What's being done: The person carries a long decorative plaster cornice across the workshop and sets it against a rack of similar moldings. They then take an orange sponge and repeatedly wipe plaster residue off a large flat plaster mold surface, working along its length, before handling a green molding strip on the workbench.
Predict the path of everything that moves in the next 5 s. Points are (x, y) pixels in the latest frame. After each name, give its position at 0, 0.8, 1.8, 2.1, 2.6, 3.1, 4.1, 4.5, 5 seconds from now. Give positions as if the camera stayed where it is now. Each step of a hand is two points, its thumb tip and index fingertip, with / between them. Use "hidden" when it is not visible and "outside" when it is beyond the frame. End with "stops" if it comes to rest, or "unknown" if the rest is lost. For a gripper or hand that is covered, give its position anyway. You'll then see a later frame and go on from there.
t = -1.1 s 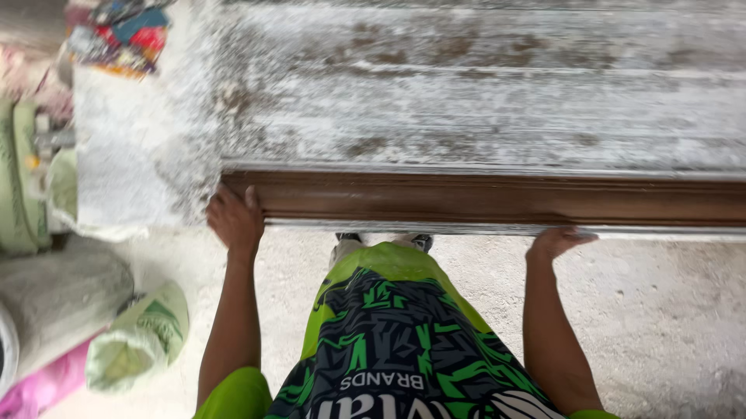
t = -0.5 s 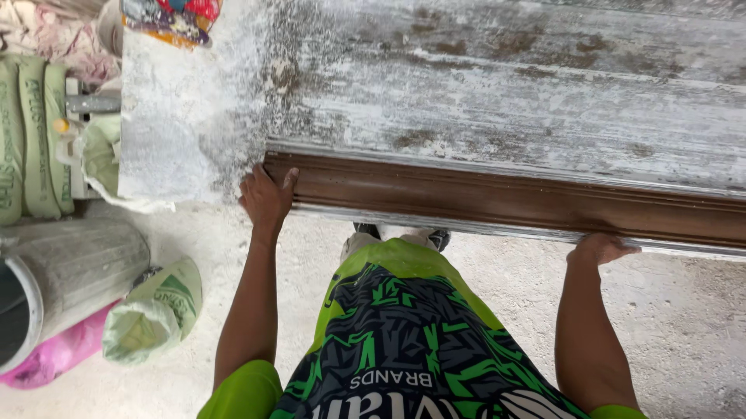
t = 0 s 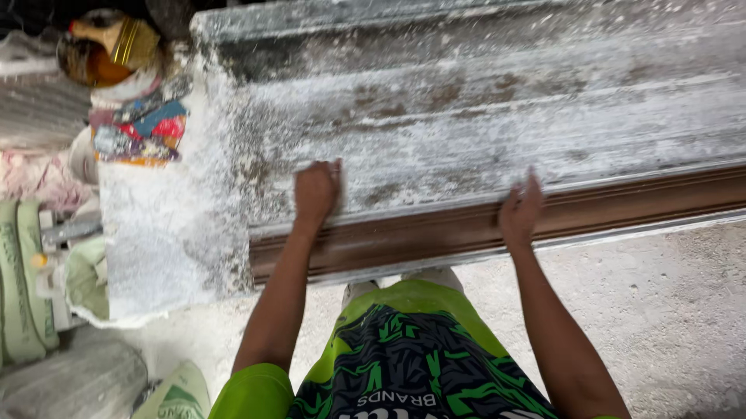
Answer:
long green molding strip: hidden (496, 9) (482, 42) (486, 44) (486, 43) (491, 47) (520, 159) (513, 165) (520, 152)
left hand: (342, 158)/(332, 170) (416, 48)/(406, 12) (409, 51)/(405, 49) (406, 55)/(405, 54) (407, 54)/(405, 52) (407, 60)/(407, 52) (385, 210)/(380, 179) (385, 212)/(383, 177) (439, 197)/(429, 151)
right hand: (514, 181)/(531, 163) (535, 25)/(521, 49) (458, 32)/(442, 57) (463, 32)/(451, 57) (448, 74)/(449, 94) (536, 18)/(544, 15) (548, 168)/(544, 174) (545, 177)/(540, 182) (589, 158)/(577, 162)

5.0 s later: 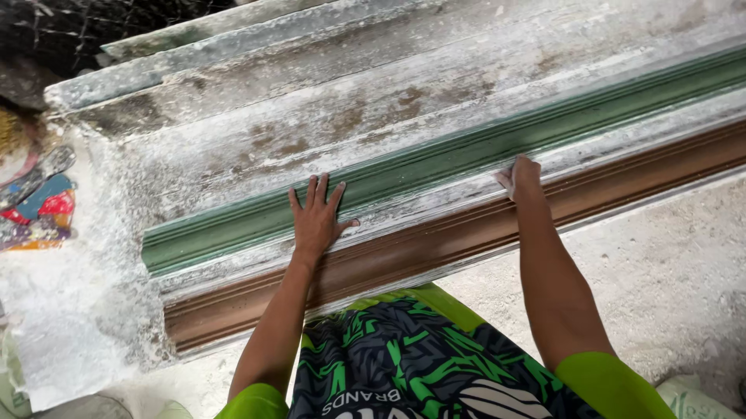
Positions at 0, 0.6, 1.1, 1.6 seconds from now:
long green molding strip: (443, 159) (404, 167) (378, 175) (391, 175)
left hand: (363, 222)/(344, 178) (350, 212)/(327, 173) (165, 244)/(128, 248) (166, 245)/(141, 249)
right hand: (518, 153)/(509, 157) (507, 152)/(500, 161) (483, 162)/(512, 146) (478, 167)/(506, 154)

